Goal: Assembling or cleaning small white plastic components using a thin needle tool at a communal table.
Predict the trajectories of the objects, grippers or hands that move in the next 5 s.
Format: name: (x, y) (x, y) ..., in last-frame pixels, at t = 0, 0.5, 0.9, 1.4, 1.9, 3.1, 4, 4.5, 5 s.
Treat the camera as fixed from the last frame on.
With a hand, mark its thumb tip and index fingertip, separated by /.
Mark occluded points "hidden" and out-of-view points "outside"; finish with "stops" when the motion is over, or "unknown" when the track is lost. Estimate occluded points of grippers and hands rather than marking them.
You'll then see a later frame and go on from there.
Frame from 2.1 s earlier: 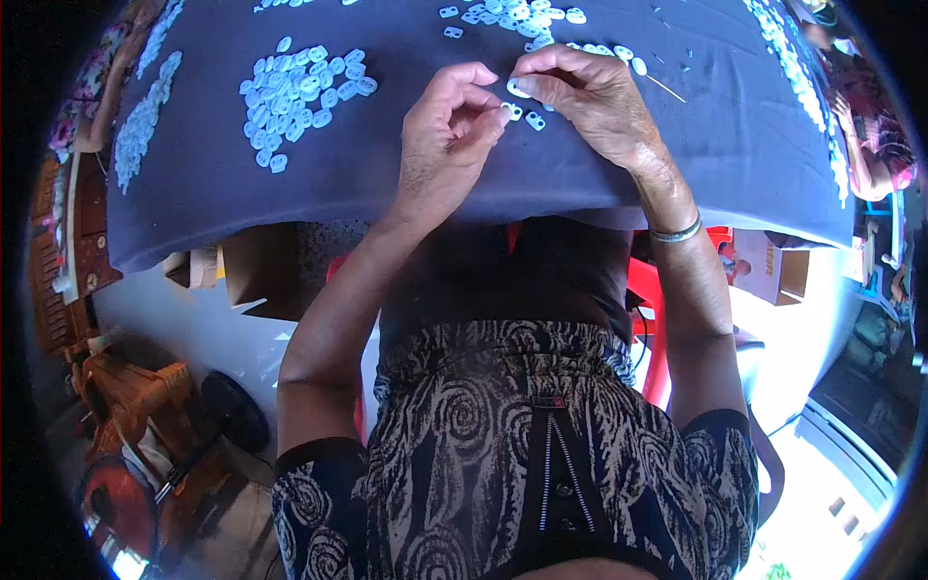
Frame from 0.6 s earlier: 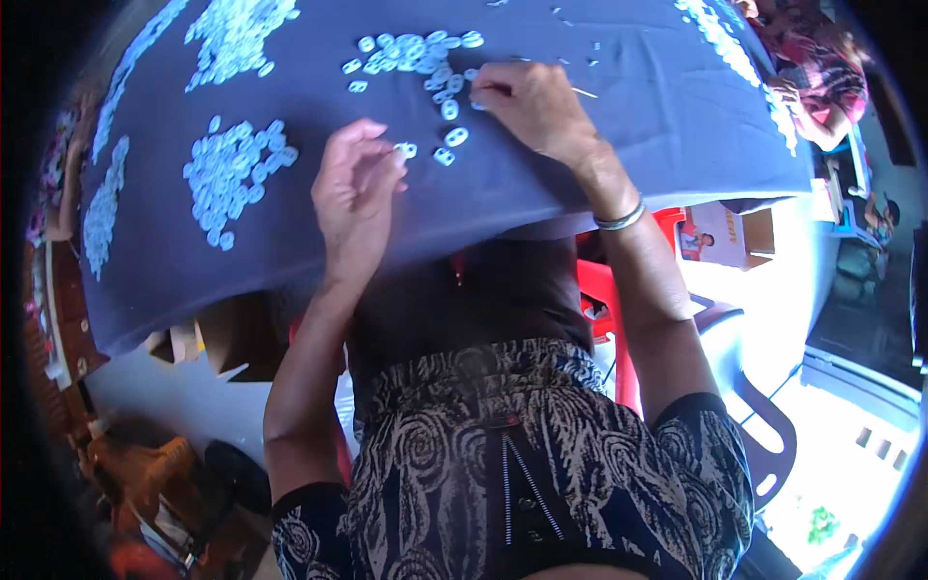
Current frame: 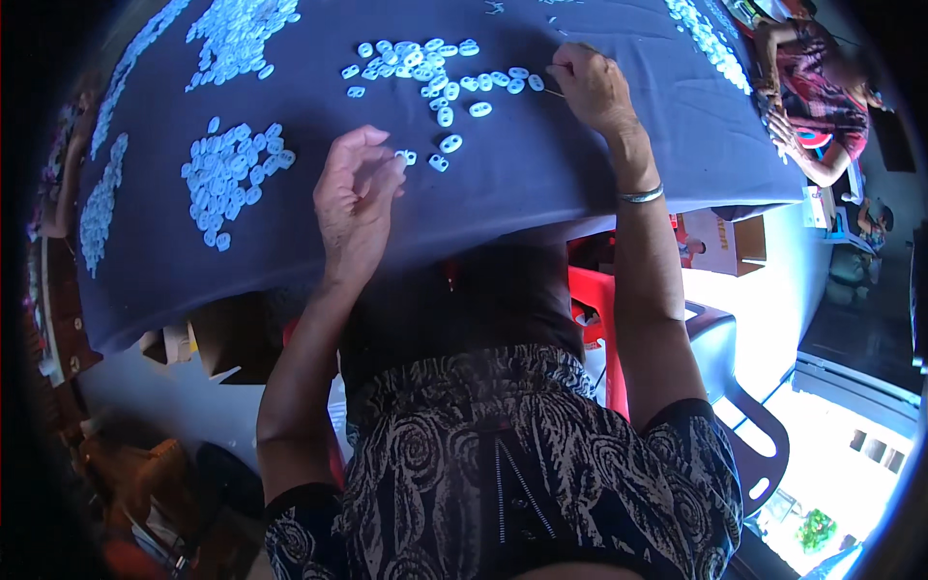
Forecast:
white two-hole plastic base: (406, 157) (415, 153) (418, 152) (411, 150) (414, 150) (372, 135) (417, 149) stops
small translucent plastic pin: hidden (416, 121) (409, 127) (408, 144) (412, 144) hidden hidden (418, 139) hidden
left hand: (403, 162)/(386, 135) (411, 157)/(392, 129) (413, 159)/(395, 127) (409, 154)/(390, 133) (408, 153)/(387, 141) (370, 140)/(346, 134) (416, 154)/(397, 141) unknown
right hand: (553, 68)/(561, 59) (423, 127)/(418, 118) (420, 134)/(408, 115) (415, 134)/(408, 117) (419, 129)/(412, 122) (414, 162)/(413, 147) (425, 125)/(419, 124) (424, 132)/(418, 133) (420, 133)/(418, 136)

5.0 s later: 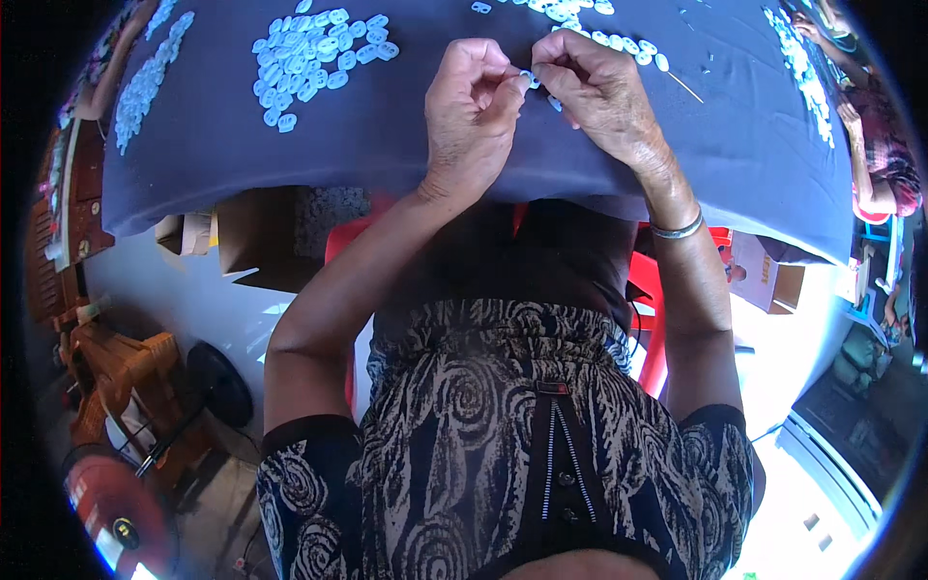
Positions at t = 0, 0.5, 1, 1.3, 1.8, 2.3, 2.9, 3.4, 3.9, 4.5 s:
left hand: (528, 84)/(508, 63) (526, 85)/(515, 58) (529, 91)/(519, 68) (532, 92)/(519, 67) (533, 90)/(514, 67) (512, 74)/(491, 56) (511, 86)/(493, 59) (511, 82)/(490, 55) (511, 83)/(499, 58) (507, 75)/(494, 52)
right hand: (542, 67)/(537, 69) (548, 72)/(546, 72) (546, 79)/(547, 77) (545, 80)/(547, 80) (562, 70)/(544, 75) (531, 83)/(532, 83) (537, 89)/(534, 95) (532, 83)/(533, 88) (519, 113)/(532, 105) (515, 103)/(507, 107)

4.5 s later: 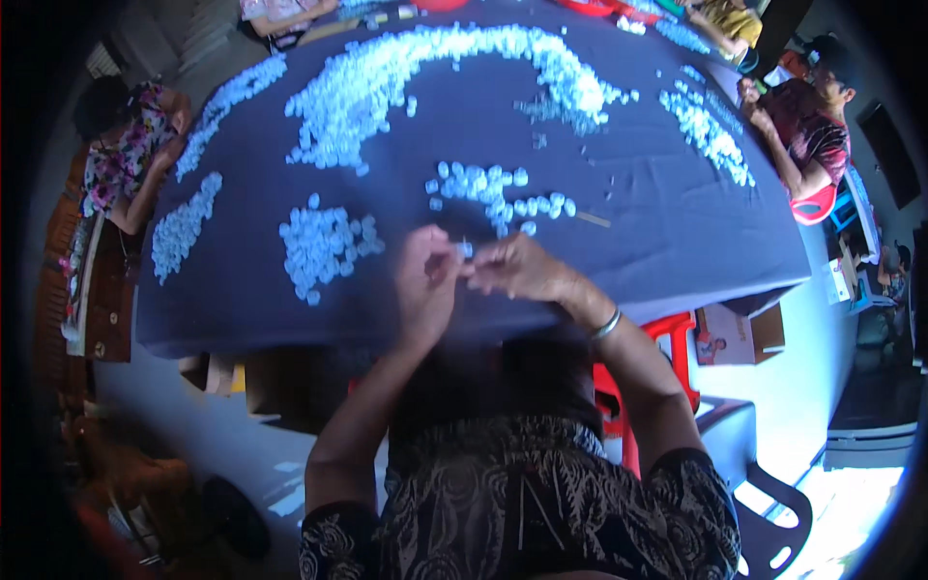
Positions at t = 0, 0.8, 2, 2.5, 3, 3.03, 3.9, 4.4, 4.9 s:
white two-hole plastic base: (464, 251) (460, 247) (462, 250) (464, 249) (475, 255) stops
white oval plastic cap: hidden (499, 243) (513, 244) (500, 248) (489, 233) (489, 233) (483, 244) (477, 251) (479, 252)
small translucent plastic pin: (465, 244) (461, 239) (462, 242) (464, 241) (476, 245) (477, 246) (481, 254) hidden hidden
left hand: (460, 252)/(448, 237) (458, 249)/(455, 241) (460, 251)/(448, 234) (460, 251)/(448, 233) (472, 257)/(459, 235) stops
right hand: (468, 273)/(465, 276) (507, 241)/(499, 230) (519, 232)/(519, 224) (503, 249)/(498, 238) (493, 233)/(489, 225) (492, 233)/(487, 226) (488, 243)/(481, 234) (484, 251)/(475, 243) (483, 269)/(475, 248)

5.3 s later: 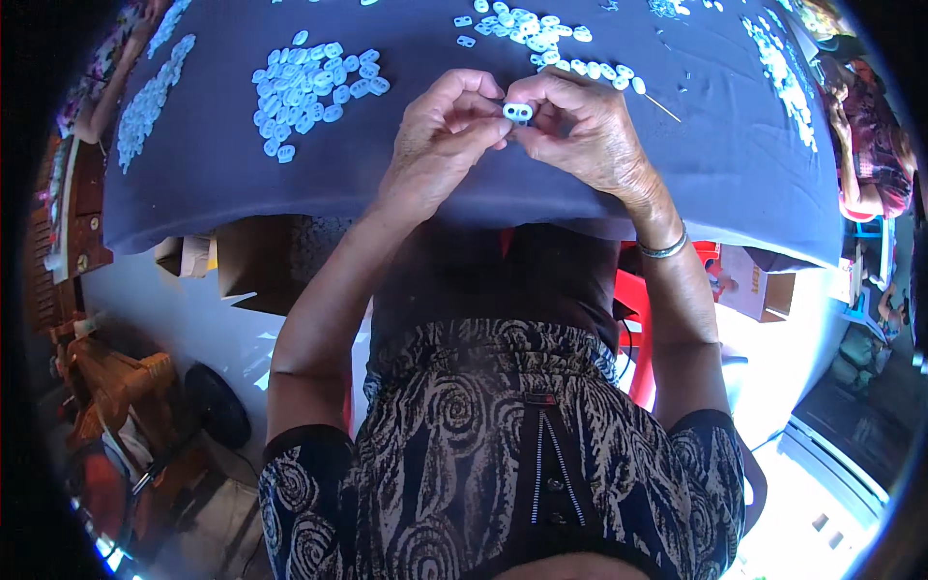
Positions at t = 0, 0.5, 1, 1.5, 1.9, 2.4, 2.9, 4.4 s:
white two-hole plastic base: (516, 115) (517, 116) (513, 123) (513, 126) (496, 149) (488, 134) hidden hidden
white oval plastic cap: (518, 110) (517, 111) (513, 114) (514, 124) (496, 142) (489, 131) hidden hidden
left hand: (507, 121)/(503, 91) (502, 111)/(499, 85) (508, 116)/(501, 78) (508, 118)/(508, 89) (463, 100)/(540, 95) (432, 75)/(521, 107) (493, 105)/(502, 95) (514, 258)/(520, 252)
right hand: (524, 130)/(515, 103) (525, 126)/(516, 101) (501, 149)/(507, 88) (492, 148)/(511, 113) (471, 180)/(481, 135) (471, 155)/(481, 129) (496, 123)/(511, 114) (550, 117)/(559, 104)

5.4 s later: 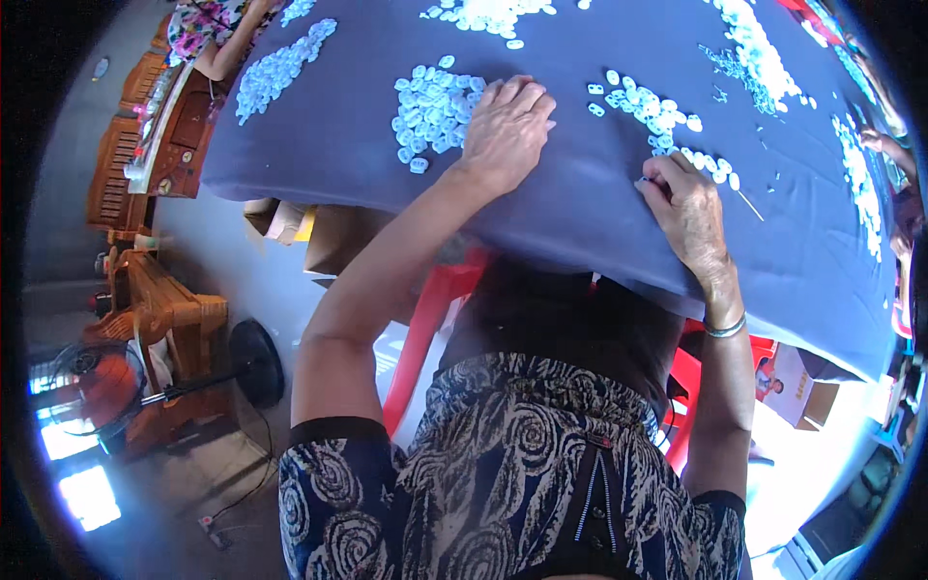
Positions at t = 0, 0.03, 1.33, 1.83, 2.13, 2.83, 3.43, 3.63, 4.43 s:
white two-hole plastic base: hidden hidden hidden (642, 181) (640, 182) (636, 184) (637, 164) (639, 161) (625, 167)
pile of white oval plastic pieces: (436, 110) (437, 109) (386, 110) stops
left hand: (547, 127)/(550, 108) (545, 120)/(546, 104) (437, 79)/(430, 62) (429, 133)/(424, 104) (456, 107)/(451, 77) (629, 186)/(645, 149) (632, 167)/(625, 130) (636, 165)/(629, 128) (621, 167)/(621, 139)
right hand: (648, 186)/(655, 175) (648, 186)/(656, 175) (646, 184)/(656, 173) (655, 186)/(655, 170) (651, 185)/(648, 172) (648, 185)/(652, 180) (644, 174)/(645, 170) (647, 172)/(647, 167) (694, 156)/(696, 151)

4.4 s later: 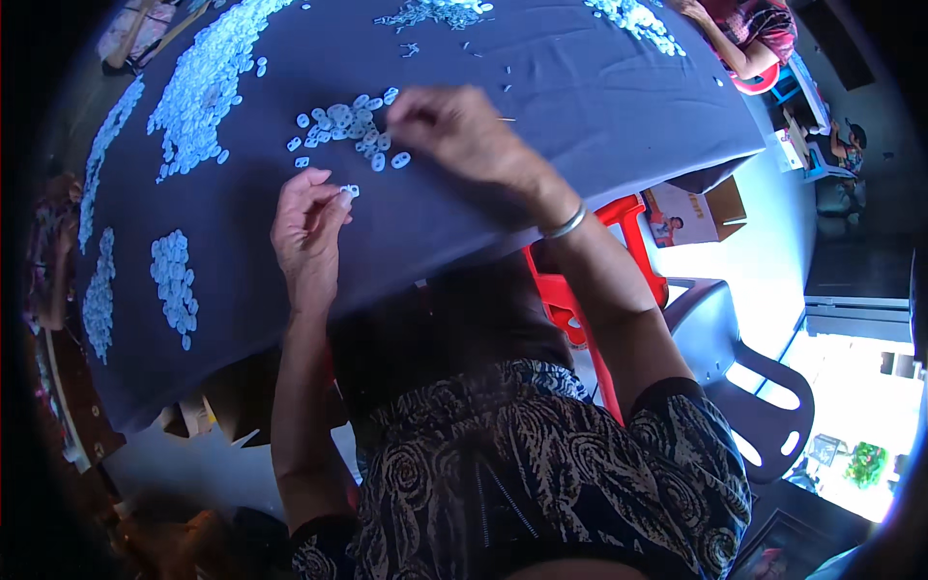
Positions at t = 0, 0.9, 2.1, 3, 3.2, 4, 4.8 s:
small translucent plastic pin: hidden hidden (351, 166) (347, 175) (351, 180) (354, 180) (342, 185)
left hand: (344, 196)/(329, 173) (361, 194)/(344, 175) (353, 188)/(333, 174) (343, 186)/(326, 181) (349, 190)/(331, 183) (355, 190)/(337, 183) (345, 194)/(329, 194)
right hand: (394, 131)/(395, 124) (487, 73)/(500, 76) (354, 165)/(348, 165) (349, 168)/(350, 172) (354, 167)/(351, 175) (351, 166)/(347, 170) (344, 179)/(351, 174)

